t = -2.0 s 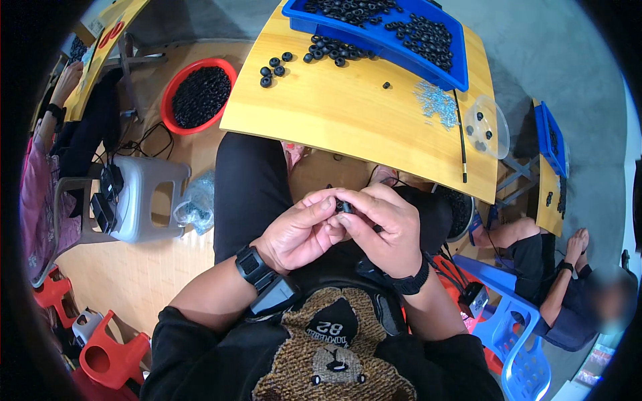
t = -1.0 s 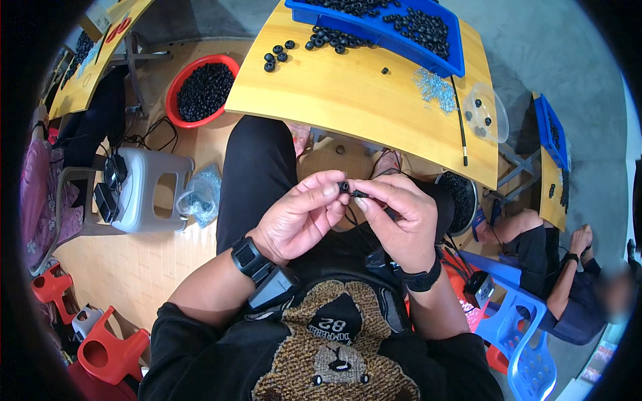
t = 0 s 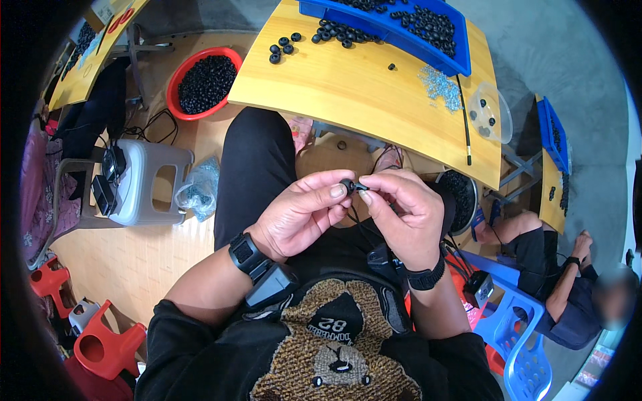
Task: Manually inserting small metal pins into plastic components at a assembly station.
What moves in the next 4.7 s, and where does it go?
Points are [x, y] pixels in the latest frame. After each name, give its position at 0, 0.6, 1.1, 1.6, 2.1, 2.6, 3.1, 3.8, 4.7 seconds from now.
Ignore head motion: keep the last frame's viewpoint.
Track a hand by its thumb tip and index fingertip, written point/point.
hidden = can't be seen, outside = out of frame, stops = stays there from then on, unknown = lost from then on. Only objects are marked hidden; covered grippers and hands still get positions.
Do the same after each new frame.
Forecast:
round black plastic component: [347, 186] [350, 187] [351, 186] [352, 187] [353, 191] [357, 189] [356, 188] [360, 195] [364, 210]
small black plastic plug: [361, 187] [363, 188] [363, 187] [364, 187] [364, 193] [366, 191] [366, 190] [368, 199] hidden
left hand: [333, 190]/[347, 175] [338, 191]/[352, 176] [338, 189]/[351, 174] [341, 193]/[351, 176] [341, 199]/[350, 181] [343, 192]/[355, 177] [345, 191]/[357, 177] [349, 197]/[355, 182] [353, 211]/[353, 186]
right hand: [368, 196]/[366, 182] [370, 194]/[368, 182] [367, 195]/[365, 183] [367, 194]/[366, 183] [366, 200]/[367, 190] [367, 201]/[367, 189] [367, 199]/[366, 186] [370, 209]/[369, 193] [366, 233]/[351, 201]

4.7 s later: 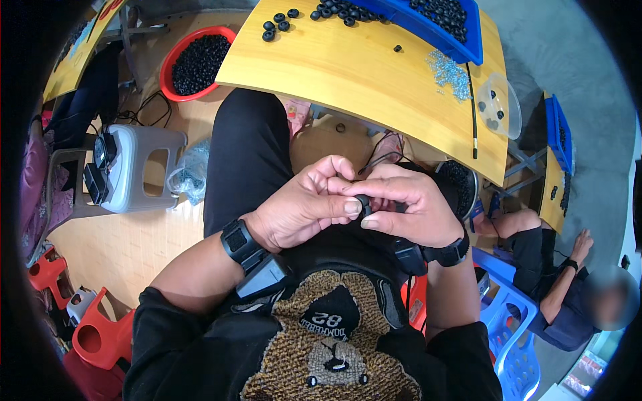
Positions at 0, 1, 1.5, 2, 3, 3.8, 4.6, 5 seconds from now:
round black plastic component: [362, 205] [357, 207] [353, 208] [353, 208] [345, 195] [351, 197] [340, 187] [331, 163]
left hand: [349, 205]/[351, 177] [356, 209]/[358, 184] [352, 211]/[358, 179] [345, 200]/[356, 180] [339, 194]/[343, 167] [343, 191]/[350, 170] [329, 178]/[342, 162] [314, 152]/[333, 143]
right hand: [363, 230]/[348, 194] [357, 225]/[349, 203] [354, 229]/[340, 200] [347, 229]/[341, 201] [338, 209]/[330, 182] [343, 217]/[345, 198] [329, 204]/[328, 180] [332, 176]/[338, 151]

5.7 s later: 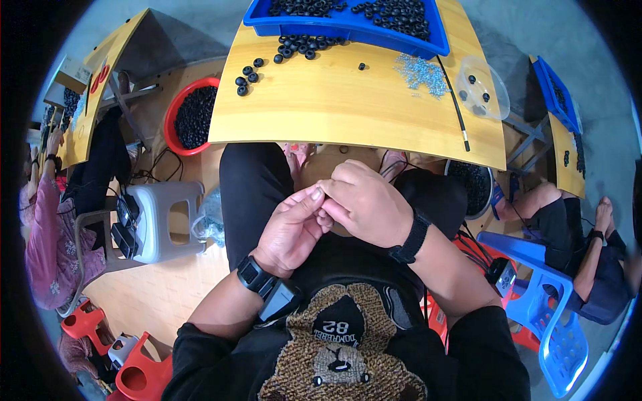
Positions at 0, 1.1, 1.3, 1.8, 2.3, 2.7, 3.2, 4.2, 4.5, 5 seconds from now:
round black plastic component: hidden [334, 198] [338, 214] [327, 229] [324, 227] [340, 211] [359, 197] hidden hidden hidden
left hand: [312, 192]/[328, 192] [320, 210]/[348, 186] [315, 222]/[351, 201] [301, 247]/[342, 216] [308, 233]/[334, 218] [318, 201]/[351, 193] [340, 189]/[362, 193] [270, 152]/[285, 146] [226, 160]/[238, 149] [217, 182]/[226, 174]
right hand: [326, 206]/[320, 188] [287, 231]/[284, 158] [293, 236]/[301, 161] [282, 250]/[292, 181] [290, 237]/[301, 206] [342, 227]/[339, 198] unknown

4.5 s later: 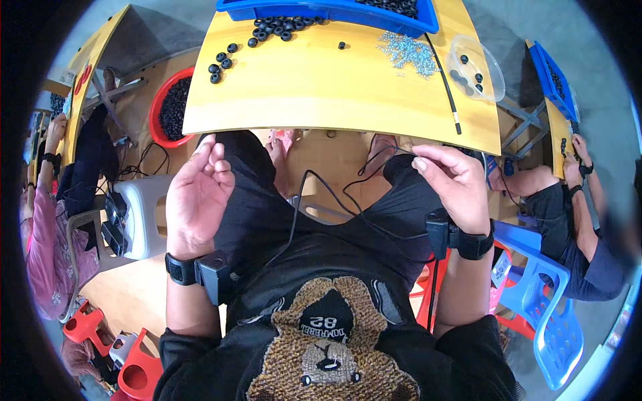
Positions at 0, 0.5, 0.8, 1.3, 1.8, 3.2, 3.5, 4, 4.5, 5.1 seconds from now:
left hand: [199, 151]/[212, 139] [192, 175]/[202, 165] [191, 190]/[199, 179] [200, 198]/[208, 185] [186, 196]/[196, 181] [248, 161]/[267, 152] [335, 170]/[334, 164] [314, 196]/[317, 183] [280, 205]/[292, 221] [305, 196]/[295, 229]
right hand: [415, 165]/[413, 153] [321, 182]/[323, 177] [310, 183]/[313, 178] [345, 146]/[347, 146] [351, 149]/[352, 147] [372, 191]/[361, 190] [358, 218]/[349, 217] [336, 302]/[336, 293] [337, 192]/[328, 207] [315, 174]/[315, 175]

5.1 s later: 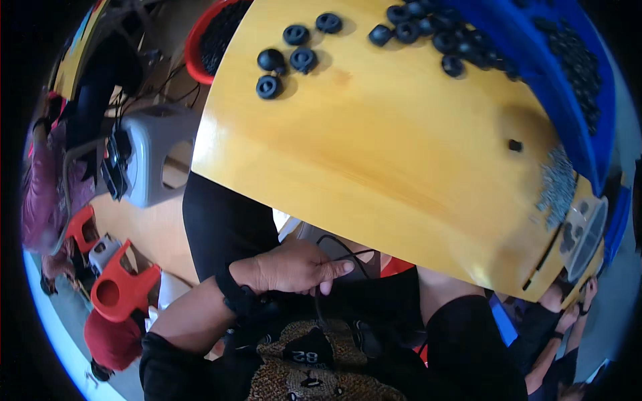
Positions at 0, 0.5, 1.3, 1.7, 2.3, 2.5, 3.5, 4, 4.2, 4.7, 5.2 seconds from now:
left hand: [348, 267]/[321, 292] [342, 297]/[315, 312] [331, 285]/[307, 283] [327, 286]/[308, 282] [319, 256]/[327, 237] [326, 250]/[322, 243] [309, 243]/[303, 242] [308, 244]/[303, 239] [308, 242]/[305, 235] [308, 245]/[306, 240] [307, 242]/[302, 242]
right hand: [363, 181]/[361, 181] [363, 178]/[365, 173] [368, 203]/[371, 194] [372, 178]/[377, 166] [372, 157]/[378, 142] [378, 157]/[383, 142] [369, 152]/[372, 137] [370, 153]/[372, 146] [370, 154]/[371, 151] [338, 179]/[337, 176] [339, 181]/[339, 179]

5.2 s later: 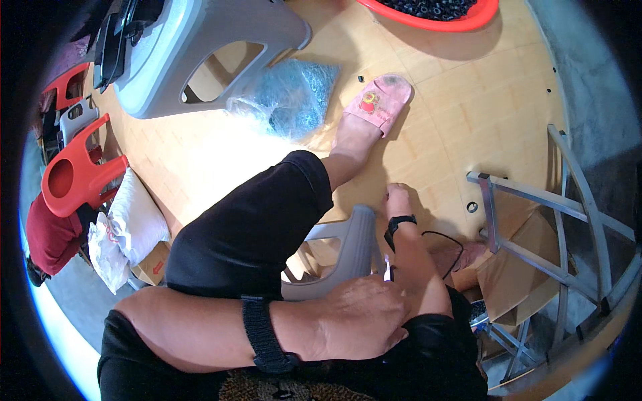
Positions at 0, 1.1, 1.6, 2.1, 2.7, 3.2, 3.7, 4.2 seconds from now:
small metal pin: hidden hidden hidden hidden outside [548, 364] [546, 361] hidden
left hand: [400, 337]/[384, 321] [368, 332]/[368, 308] [423, 331]/[429, 323] [441, 383]/[454, 374] outside/[438, 393] [408, 349]/[424, 342] [402, 387]/[413, 370] [429, 361]/[437, 355]
right hand: [386, 193]/[387, 191] [416, 298]/[417, 293] [435, 367]/[441, 362] [511, 395]/[514, 394] outside [543, 368]/[545, 368] [543, 363]/[544, 362] [542, 353]/[543, 351]

